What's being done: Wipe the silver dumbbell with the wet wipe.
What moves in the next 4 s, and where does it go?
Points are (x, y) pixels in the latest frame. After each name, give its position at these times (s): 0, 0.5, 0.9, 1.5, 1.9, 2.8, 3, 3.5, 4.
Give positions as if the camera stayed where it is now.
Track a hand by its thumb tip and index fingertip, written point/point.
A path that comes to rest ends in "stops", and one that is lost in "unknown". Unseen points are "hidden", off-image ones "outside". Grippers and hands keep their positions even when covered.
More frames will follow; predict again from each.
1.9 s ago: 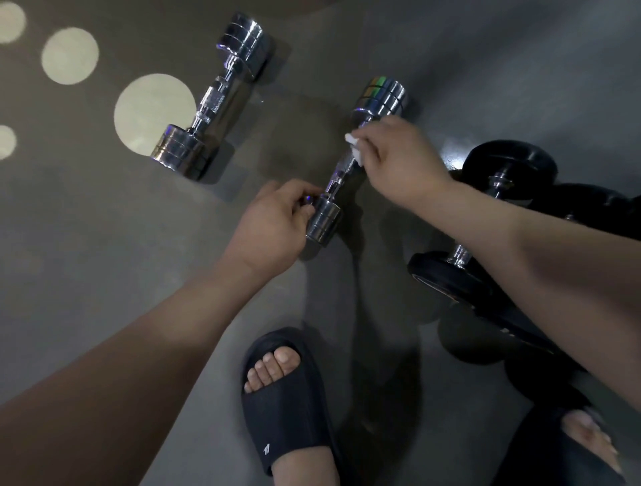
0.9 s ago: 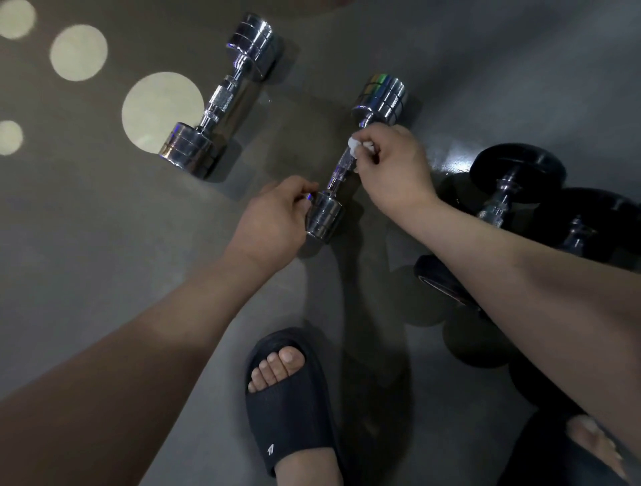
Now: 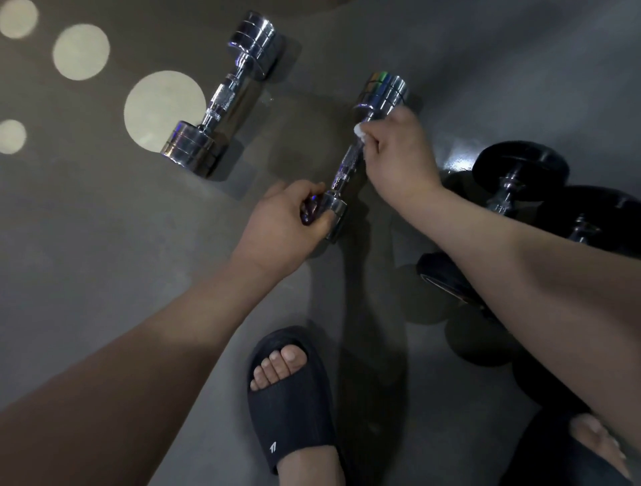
silver chrome dumbbell: (353, 156) (351, 154) (350, 152) (349, 154) (347, 153) (336, 148) stops
white wet wipe: (361, 131) (343, 157) (334, 173) (332, 177) (334, 172) (321, 168) (339, 132) (332, 150) (317, 169)
left hand: (330, 214)/(326, 192) (336, 234)/(318, 188) (334, 234)/(317, 188) (333, 232)/(314, 184) (330, 229)/(311, 182) (313, 218)/(306, 183) (313, 216)/(305, 186) (318, 213)/(303, 188) (318, 210)/(300, 189)
right hand: (366, 135)/(359, 136) (346, 159)/(348, 159) (340, 178)/(342, 178) (342, 182)/(339, 180) (339, 174)/(338, 173) (336, 175)/(322, 167) (347, 143)/(341, 140) (344, 158)/(335, 152) (327, 175)/(322, 175)

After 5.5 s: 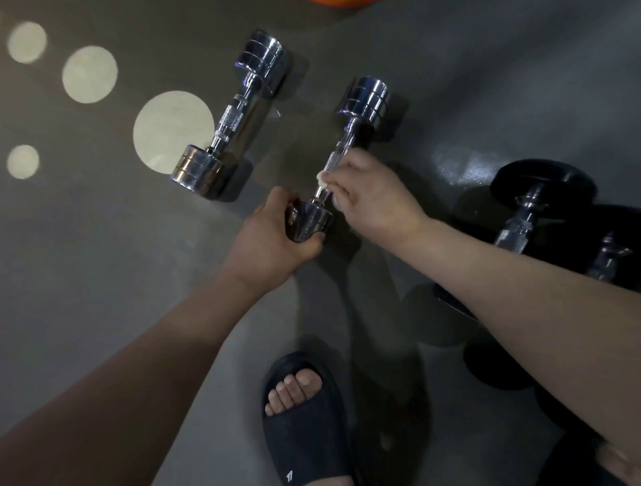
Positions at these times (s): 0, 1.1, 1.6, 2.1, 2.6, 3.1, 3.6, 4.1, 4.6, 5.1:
silver chrome dumbbell: (335, 163) (324, 159) (311, 154) (305, 150) (297, 147) (300, 148) (307, 150) (328, 160) (332, 164) (332, 164)
white wet wipe: (322, 179) (311, 171) (317, 133) (305, 135) (282, 163) (296, 146) (314, 128) (313, 175) (334, 143) (321, 163)
left hand: (322, 235)/(300, 201) (301, 224)/(282, 187) (281, 207)/(273, 193) (288, 216)/(265, 189) (278, 213)/(257, 190) (284, 217)/(259, 200) (291, 222)/(266, 204) (294, 229)/(301, 217) (303, 225)/(298, 208) (303, 232)/(295, 213)
right hand: (331, 186)/(328, 187) (319, 180)/(317, 183) (326, 136)/(323, 142) (313, 141)/(311, 144) (292, 172)/(290, 173) (301, 147)/(297, 147) (321, 133)/(319, 140) (322, 182)/(318, 182) (339, 145)/(342, 153) (325, 164)/(326, 162)

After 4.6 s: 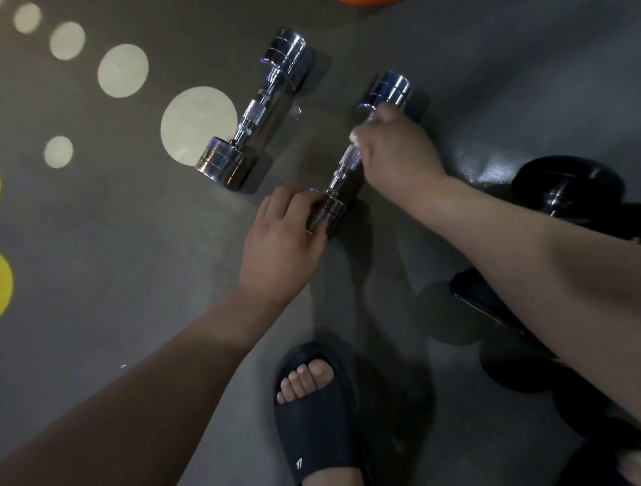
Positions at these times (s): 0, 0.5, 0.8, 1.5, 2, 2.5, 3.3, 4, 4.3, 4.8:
silver chrome dumbbell: (353, 156) (352, 157) (349, 156) (310, 136) (300, 128) (294, 123) stops
white wet wipe: (355, 137) (340, 157) (340, 154) (304, 130) (306, 111) (277, 147) (297, 131) (277, 130) (268, 140) (281, 111)
left hand: (321, 216)/(317, 199) (321, 223)/(314, 205) (315, 219)/(310, 203) (288, 191)/(271, 174) (260, 178)/(256, 175) (255, 175)/(246, 166) (249, 172)/(245, 174) (252, 174)/(247, 175) (252, 173)/(245, 175) (255, 177)/(253, 171)
right hand: (359, 139)/(362, 147) (344, 158)/(346, 157) (348, 155)/(347, 153) (310, 133)/(308, 131) (315, 114)/(310, 113) (292, 160)/(286, 157) (301, 137)/(303, 142) (283, 136)/(284, 142) (274, 142)/(281, 153) (292, 111)/(298, 117)

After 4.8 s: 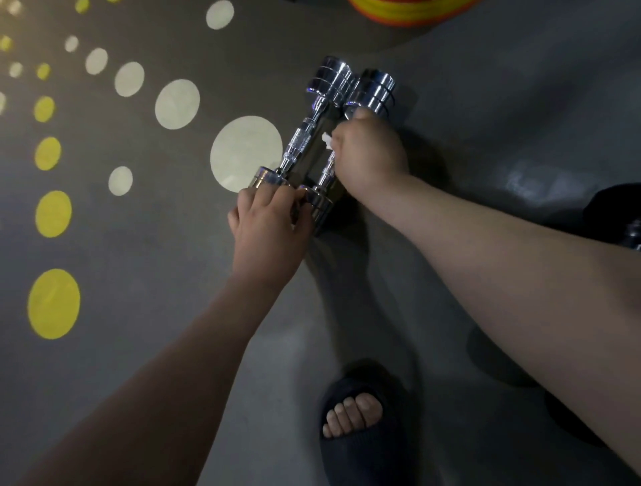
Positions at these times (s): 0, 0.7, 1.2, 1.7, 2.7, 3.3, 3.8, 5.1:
white wet wipe: (327, 140) (350, 157) (353, 157) (333, 151) (356, 155) (351, 154) (339, 158) (345, 159)
left hand: (303, 207)/(300, 201) (336, 175)/(341, 154) (347, 168)/(349, 169) (320, 138)/(317, 136) (361, 138)/(343, 138) (355, 154)/(343, 150) (333, 154)/(332, 162) (338, 146)/(338, 150)
right hand: (339, 140)/(345, 145) (355, 161)/(351, 165) (359, 161)/(361, 158) (341, 161)/(348, 157) (381, 131)/(388, 98) (372, 120)/(399, 65) (369, 118)/(396, 61) (368, 118)/(394, 59)

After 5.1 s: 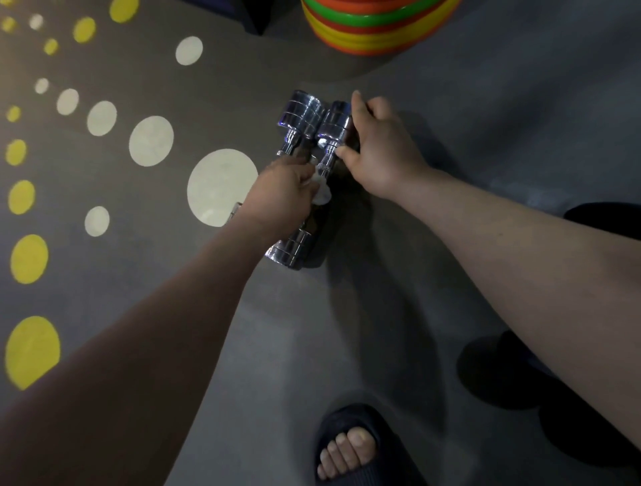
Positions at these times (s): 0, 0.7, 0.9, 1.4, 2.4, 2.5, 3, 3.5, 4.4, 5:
white wet wipe: (320, 189) (320, 195) (310, 214) (330, 160) (308, 209) (313, 208) (326, 204) (324, 196) (319, 159) (327, 155)
left hand: (312, 178)/(313, 180) (305, 200)/(303, 212) (294, 214)/(286, 221) (329, 156)/(331, 168) (317, 203)/(312, 194) (320, 207)/(306, 197) (299, 206)/(308, 197) (307, 196)/(321, 204) (304, 228)/(289, 232) (297, 230)/(284, 233)
right hand: (339, 147)/(360, 89) (339, 147)/(359, 90) (338, 148)/(359, 91) (337, 144)/(356, 88) (309, 186)/(309, 179) (318, 197)/(320, 201) (341, 204)/(338, 201) (322, 214)/(330, 197) (329, 154)/(337, 162) (316, 153)/(330, 169)

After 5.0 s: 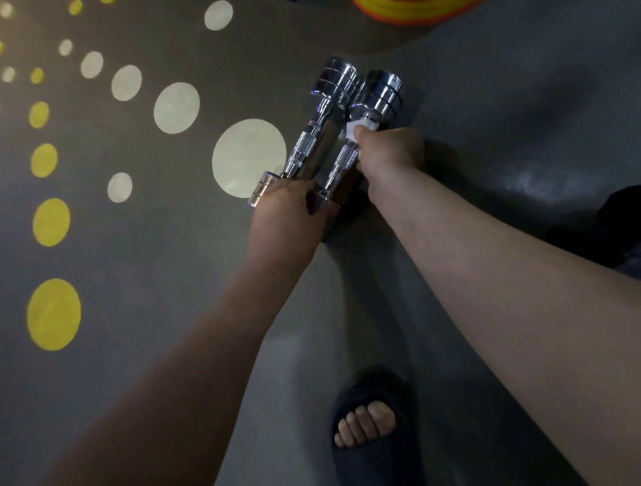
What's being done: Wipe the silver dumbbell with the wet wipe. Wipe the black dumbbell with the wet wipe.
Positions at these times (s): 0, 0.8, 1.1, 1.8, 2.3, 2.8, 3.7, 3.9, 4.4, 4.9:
silver chrome dumbbell: (347, 157) (347, 158) (348, 158) (345, 159) (347, 157) (348, 157) (346, 157) (348, 156) (366, 165) (366, 165)
white wet wipe: (360, 128) (357, 137) (357, 133) (338, 165) (344, 192) (367, 142) (346, 146) (334, 192) (483, 262) outside
left hand: (329, 202)/(314, 204) (332, 203)/(315, 190) (330, 205)/(314, 188) (330, 207)/(312, 191) (332, 207)/(311, 191) (332, 204)/(311, 193) (327, 206)/(311, 210) (325, 217)/(308, 218) (473, 278)/(451, 213) outside
right hand: (349, 125)/(361, 143) (364, 136)/(366, 135) (361, 137)/(358, 124) (345, 169)/(336, 160) (349, 186)/(344, 188) (364, 143)/(360, 147) (353, 149)/(345, 149) (339, 190)/(333, 188) (485, 262)/(497, 258) outside

